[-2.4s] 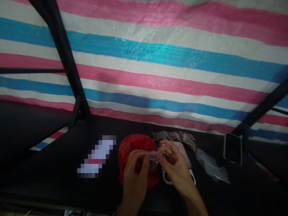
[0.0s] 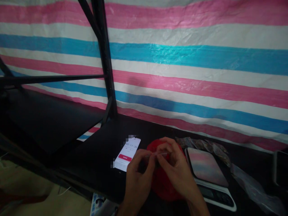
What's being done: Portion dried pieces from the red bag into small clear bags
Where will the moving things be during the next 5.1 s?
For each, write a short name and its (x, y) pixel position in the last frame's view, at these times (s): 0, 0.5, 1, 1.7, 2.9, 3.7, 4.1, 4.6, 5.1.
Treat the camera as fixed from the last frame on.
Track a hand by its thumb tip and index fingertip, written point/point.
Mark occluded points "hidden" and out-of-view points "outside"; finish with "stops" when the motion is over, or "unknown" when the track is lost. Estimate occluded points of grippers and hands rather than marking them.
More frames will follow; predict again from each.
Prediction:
small clear bag of dried pieces: (156, 160) (182, 173) (192, 172) (252, 157) (219, 147) stops
small clear zip bag: hidden hidden hidden hidden (189, 162) (166, 155) (153, 152) (167, 194) (151, 178)
small clear scoop cup: (190, 168) (190, 168) (190, 168) (190, 168) hidden hidden hidden (181, 167) (164, 156)
left hand: (154, 155)/(155, 159) (177, 164)/(183, 169) (188, 166)/(194, 173) (167, 166)/(174, 166) (196, 168)/(195, 171) (165, 160)/(164, 172) (156, 180)/(163, 160) (166, 187)/(167, 173) (161, 176)/(155, 164)
right hand: (155, 152)/(159, 142) (185, 164)/(188, 150) (202, 167)/(205, 158) (259, 159)/(259, 159) (203, 166)/(202, 167) (171, 155)/(175, 153) (158, 162)/(161, 149) (188, 173)/(189, 175) (163, 157)/(164, 153)

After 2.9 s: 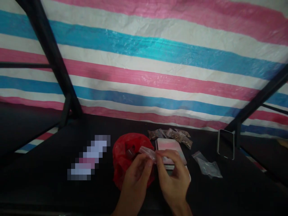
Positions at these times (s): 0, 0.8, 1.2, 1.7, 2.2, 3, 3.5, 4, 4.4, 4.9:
small clear zip bag: (148, 154) (127, 152) (112, 151) (115, 193) (113, 179) (101, 168) (102, 166) (109, 170) (96, 167) (99, 165)
small clear scoop cup: hidden hidden hidden (139, 161) (135, 152) (139, 160) (131, 161) (137, 162) (139, 166) (132, 164)
red plastic bag of dried pieces: (132, 157) (132, 157) (132, 157) (132, 157) (132, 157) (133, 159) (130, 161) (130, 162) (129, 162) (127, 163)
left hand: (153, 159)/(154, 161) (125, 157)/(123, 170) (114, 180)/(119, 158) (117, 185)/(120, 171) (124, 174)/(119, 163) (112, 165)/(113, 157) (118, 162)/(115, 156) (122, 171)/(111, 155) (116, 171)/(101, 153) (116, 168)/(103, 151)
right hand: (160, 155)/(157, 156) (131, 151)/(137, 148) (115, 161)/(120, 147) (141, 166)/(138, 168) (132, 153)/(133, 149) (144, 164)/(134, 154) (134, 166)/(123, 158) (144, 164)/(131, 157) (146, 169)/(132, 163) (133, 170)/(123, 161)

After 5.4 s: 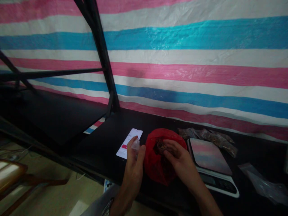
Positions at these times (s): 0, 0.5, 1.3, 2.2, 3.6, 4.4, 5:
small clear zip bag: (143, 151) (147, 150) (149, 154) (148, 154) (142, 145) (140, 149) (142, 149)
small clear scoop cup: (162, 146) (155, 148) (156, 151) (155, 151) (168, 141) (168, 150) (163, 152)
right hand: (163, 150)/(161, 142) (157, 152)/(154, 141) (159, 156)/(154, 147) (160, 154)/(152, 147) (169, 147)/(169, 138) (174, 154)/(166, 147) (169, 157)/(161, 150)

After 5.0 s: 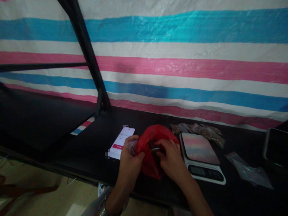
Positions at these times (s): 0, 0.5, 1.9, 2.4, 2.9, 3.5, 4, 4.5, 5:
small clear zip bag: (133, 147) (125, 146) (138, 149) (142, 149) (141, 150) (142, 149) (132, 147) stops
small clear scoop cup: (155, 148) (152, 149) (146, 145) (148, 146) (147, 149) (150, 149) (162, 145) (155, 149) (154, 149)
red plastic bag of dried pieces: (156, 150) (150, 150) (150, 152) (150, 152) (150, 152) (151, 149) (154, 148) (155, 151) (152, 152)
left hand: (144, 153)/(138, 137) (140, 151)/(131, 136) (141, 151)/(142, 138) (146, 150)/(148, 138) (145, 151)/(149, 138) (147, 152)/(143, 139) (135, 152)/(135, 137) unknown
right hand: (161, 153)/(154, 147) (154, 155)/(149, 147) (151, 149)/(143, 143) (158, 151)/(143, 149) (153, 148)/(146, 143) (156, 151)/(146, 146) (166, 149)/(158, 140) (161, 153)/(150, 145) (160, 152)/(150, 144)

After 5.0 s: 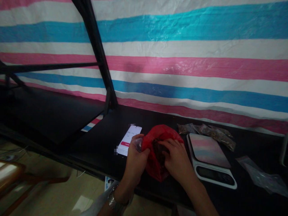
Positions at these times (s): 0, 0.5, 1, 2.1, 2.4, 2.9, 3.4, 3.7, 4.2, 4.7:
small clear zip bag: (139, 145) (136, 142) (143, 146) (143, 144) (131, 143) (143, 146) (135, 144) (137, 142) (141, 145) (138, 153)
small clear scoop cup: (161, 148) (156, 144) (152, 144) (163, 136) (169, 134) (159, 144) (170, 142) (158, 143) (164, 144) (160, 145)
left hand: (149, 149)/(143, 135) (148, 145)/(140, 132) (150, 146)/(149, 140) (149, 142)/(147, 136) (134, 136)/(130, 129) (155, 146)/(145, 136) (143, 148)/(140, 134) (145, 146)/(141, 134) (147, 149)/(147, 138) (144, 151)/(147, 139)
right hand: (167, 151)/(157, 143) (161, 149)/(155, 140) (157, 146)/(150, 137) (166, 140)/(161, 133) (172, 138)/(168, 130) (165, 148)/(154, 142) (175, 146)/(166, 137) (164, 145)/(156, 139) (169, 146)/(162, 139) (169, 149)/(160, 142)

